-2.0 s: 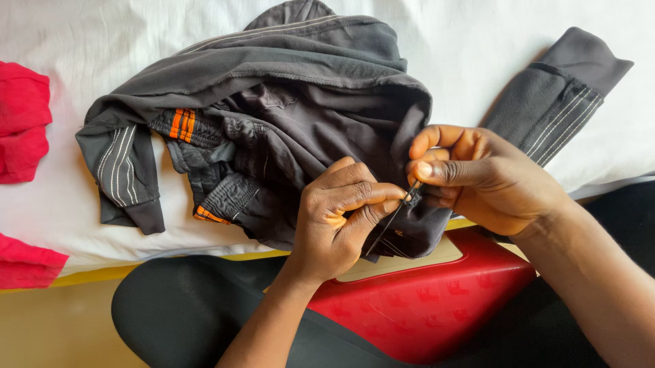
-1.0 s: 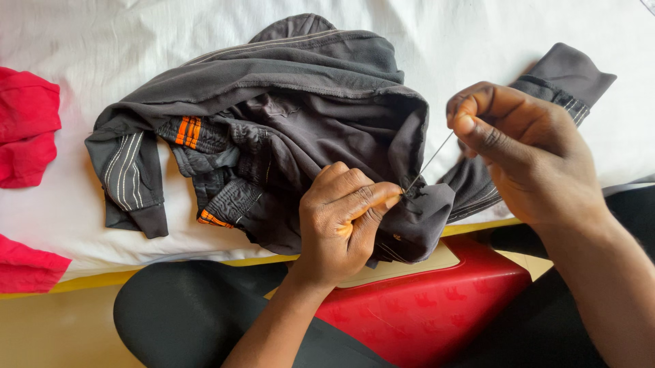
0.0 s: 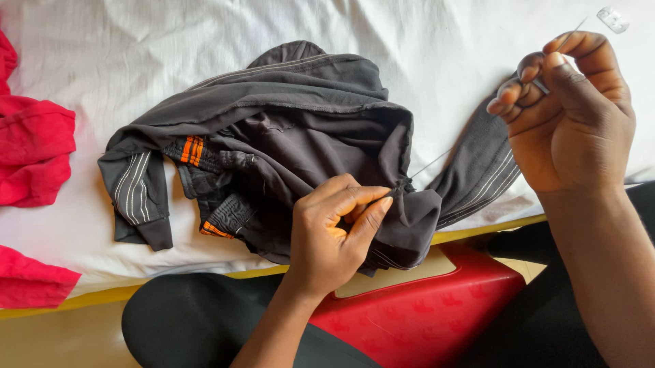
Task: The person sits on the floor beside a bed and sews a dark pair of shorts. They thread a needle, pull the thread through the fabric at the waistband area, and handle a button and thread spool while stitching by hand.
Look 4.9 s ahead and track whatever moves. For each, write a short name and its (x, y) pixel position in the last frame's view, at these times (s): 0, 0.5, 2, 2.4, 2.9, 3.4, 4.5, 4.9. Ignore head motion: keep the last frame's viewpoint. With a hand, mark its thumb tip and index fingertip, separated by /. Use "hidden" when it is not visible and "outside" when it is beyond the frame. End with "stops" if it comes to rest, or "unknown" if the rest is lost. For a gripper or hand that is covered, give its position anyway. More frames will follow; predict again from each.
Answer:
sewing needle with black thread: (565, 41) (453, 172) (397, 214) (392, 204) (354, 199) (359, 223) (381, 217) (377, 220)
left hand: (385, 200)/(385, 191) (382, 205)/(377, 195) (376, 207)/(372, 195) (387, 213)/(386, 197) (349, 183)/(351, 184) (360, 192)/(361, 195) (381, 209)/(384, 208) (382, 203)/(382, 203)
right hand: (555, 63)/(555, 62) (466, 184)/(462, 176) (413, 234)/(402, 216) (407, 224)/(400, 211) (403, 267)/(398, 230) (390, 235)/(386, 216) (411, 193)/(406, 177) (405, 198)/(397, 188)

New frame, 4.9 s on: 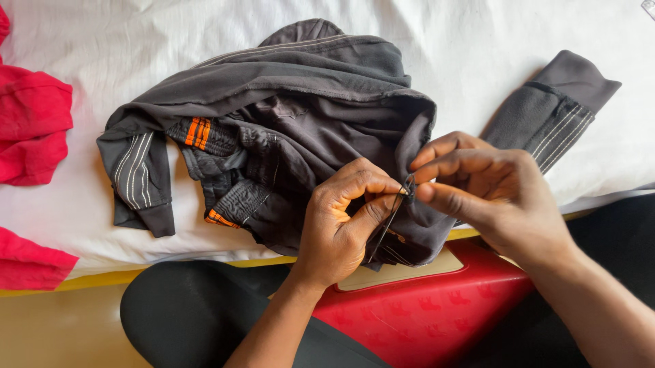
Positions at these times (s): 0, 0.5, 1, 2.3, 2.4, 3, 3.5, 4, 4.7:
sewing needle with black thread: (393, 214) (399, 219) (401, 222) (418, 192) (412, 191) (432, 166) (540, 58) (604, 45) (419, 250)
left hand: (399, 196)/(399, 196) (404, 205)/(403, 202) (407, 213)/(407, 208) (405, 201)/(404, 198) (402, 201)/(402, 198) (404, 193)/(405, 191) (412, 212)/(410, 208) (405, 219)/(404, 203) (374, 197)/(377, 190)
right hand: (423, 192)/(415, 181) (424, 188)/(416, 192) (434, 189)/(425, 198) (449, 153)/(438, 155) (462, 141)/(432, 143) (461, 142)/(455, 141) (561, 61)/(558, 68) (625, 62)/(607, 74) (437, 263)/(418, 262)

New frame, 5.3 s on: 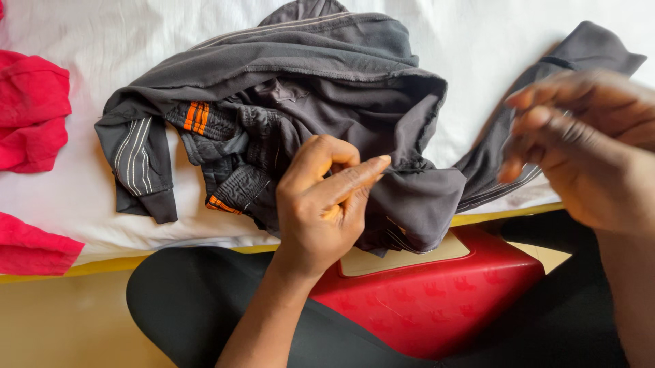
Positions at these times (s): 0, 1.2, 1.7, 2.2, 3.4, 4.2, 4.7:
dark gray pants with orange and white stripes: (321, 126) (335, 120) (336, 118) (337, 117) (340, 117) (328, 124) (326, 124)
sewing needle with black thread: (518, 112) (426, 193) (424, 189) (423, 189) (423, 189) (405, 163) (406, 183)
left hand: (372, 170)/(386, 151) (411, 178)/(413, 164) (412, 171)/(412, 160) (414, 172)/(415, 159) (410, 167)/(410, 163) (391, 150)/(384, 149) (397, 160)/(393, 157)
right hand: (544, 116)/(529, 114) (438, 212)/(429, 191) (433, 210)/(425, 190) (429, 209)/(422, 190) (429, 205)/(425, 190) (439, 181)/(421, 163) (414, 190)/(416, 171)

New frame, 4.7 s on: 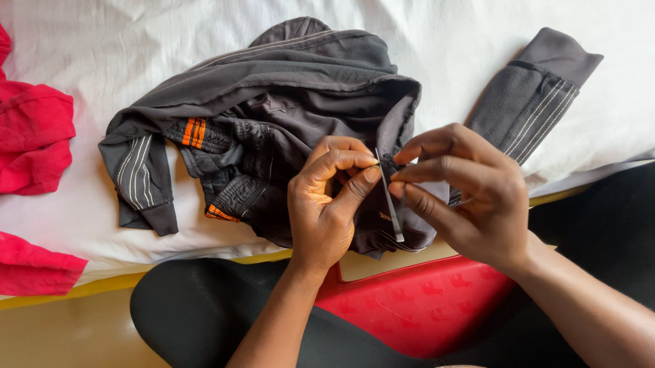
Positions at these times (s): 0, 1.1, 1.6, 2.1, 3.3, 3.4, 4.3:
sewing needle with black thread: (387, 190) (389, 213) (381, 208) (393, 213) (531, 6) (524, 11) (413, 163)
left hand: (378, 169)/(374, 167) (391, 192)/(388, 188) (387, 185)/(385, 184) (398, 187)/(396, 180) (403, 196)/(397, 197) (403, 196)/(393, 195) (391, 202)/(389, 193)
right hand: (395, 196)/(395, 178) (412, 235)/(432, 227) (423, 187)/(421, 182) (421, 176)/(405, 165) (501, 4)/(493, 5) (510, 32)/(509, 25) (428, 153)/(410, 144)

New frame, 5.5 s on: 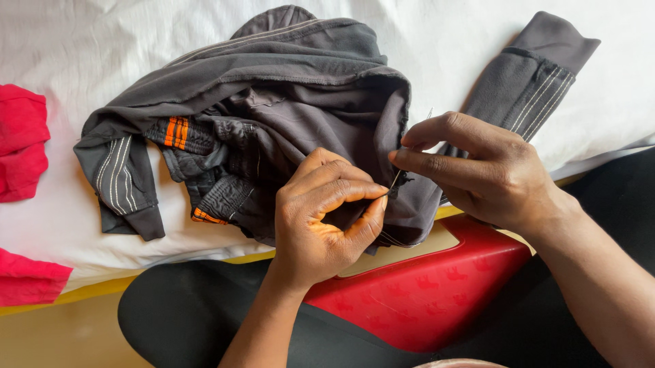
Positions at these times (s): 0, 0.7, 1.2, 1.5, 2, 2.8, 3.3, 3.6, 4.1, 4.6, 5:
dark gray pants with orange and white stripes: (299, 133) (300, 133) (301, 133) (300, 131) (298, 134) (294, 140) (294, 143) (294, 149) (290, 156) (284, 154) (279, 151)
sewing needle with black thread: (402, 166) (396, 170) (398, 177) (396, 176) (394, 177) (389, 173) (379, 178) (377, 174) (400, 188) (389, 189) (400, 283)
left hand: (382, 197)/(381, 192) (381, 196)/(379, 190) (385, 194)/(382, 190) (381, 190)/(381, 186) (379, 188)/(377, 187) (383, 192)/(379, 195) (373, 184)/(370, 190) (378, 175)/(370, 180) (365, 161)/(358, 169) (370, 174)/(367, 178) (335, 161)/(332, 168)
right hand: (418, 163)/(391, 156) (420, 159)/(393, 152) (424, 171)/(393, 161) (415, 166)/(394, 157) (411, 169)/(395, 157) (399, 169)/(388, 152) (388, 180)/(373, 161) (381, 196)/(376, 175) (406, 200)/(421, 201) (402, 208)/(420, 216) (414, 284)/(445, 290)

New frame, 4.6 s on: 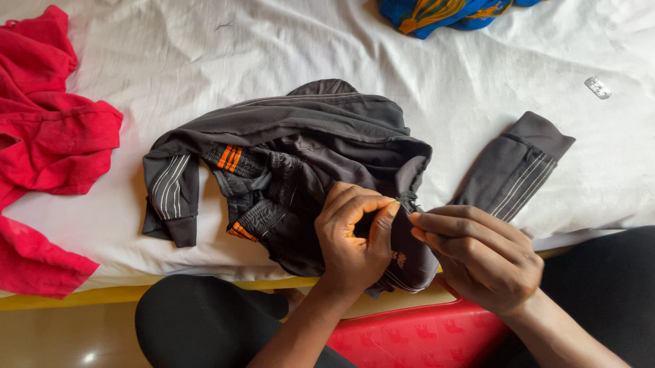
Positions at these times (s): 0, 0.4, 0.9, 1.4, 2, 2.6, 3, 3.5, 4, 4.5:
dark gray pants with orange and white stripes: (330, 179) (324, 177) (329, 172) (333, 166) (334, 165) (334, 162) (335, 163) (332, 168) (329, 174) (329, 183)
sewing needle with black thread: (409, 214) (417, 279) (440, 201) (404, 217) (405, 218) (402, 216) (398, 205) (395, 190) (394, 215) (535, 107)
left hand: (394, 202)/(391, 205) (366, 191)/(363, 195) (385, 202)/(383, 208) (391, 208)/(389, 206) (389, 208)/(390, 204) (391, 204)/(389, 198) (392, 209)/(392, 198) (387, 201)/(391, 196) (395, 205)/(394, 207) (403, 221)/(399, 220)
right hand: (417, 230)/(432, 235) (428, 280)/(451, 284) (449, 212)/(442, 198) (415, 243)/(411, 231) (417, 242)/(414, 231) (411, 241)/(409, 227) (403, 223)/(401, 215) (403, 212)/(395, 209) (403, 205)/(397, 199) (529, 97)/(535, 107)

